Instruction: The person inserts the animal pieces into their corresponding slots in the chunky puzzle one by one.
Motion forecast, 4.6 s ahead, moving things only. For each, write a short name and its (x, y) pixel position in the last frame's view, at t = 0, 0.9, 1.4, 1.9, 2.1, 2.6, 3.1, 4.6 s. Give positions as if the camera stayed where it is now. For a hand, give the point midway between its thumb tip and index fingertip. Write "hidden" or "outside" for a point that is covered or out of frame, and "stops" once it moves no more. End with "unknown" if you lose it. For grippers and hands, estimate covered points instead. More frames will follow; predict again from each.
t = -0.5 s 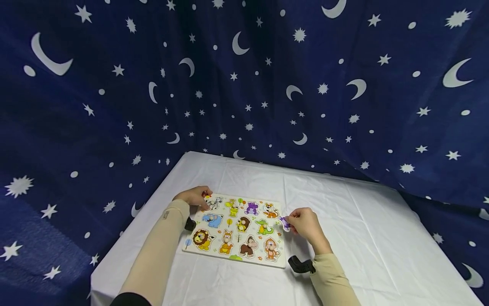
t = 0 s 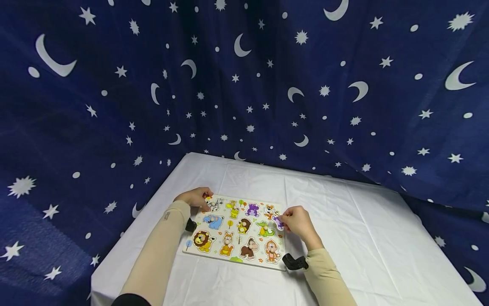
purple hippo puzzle piece: (279, 223) (267, 216) (261, 217) (256, 213) (255, 212) stops
left hand: (215, 206) (215, 206) (215, 206) (215, 206) (215, 207) (215, 206) (215, 207) (216, 176)
right hand: (287, 223) (274, 217) (269, 215) (264, 211) (262, 210) (257, 211) (255, 212) (318, 193)

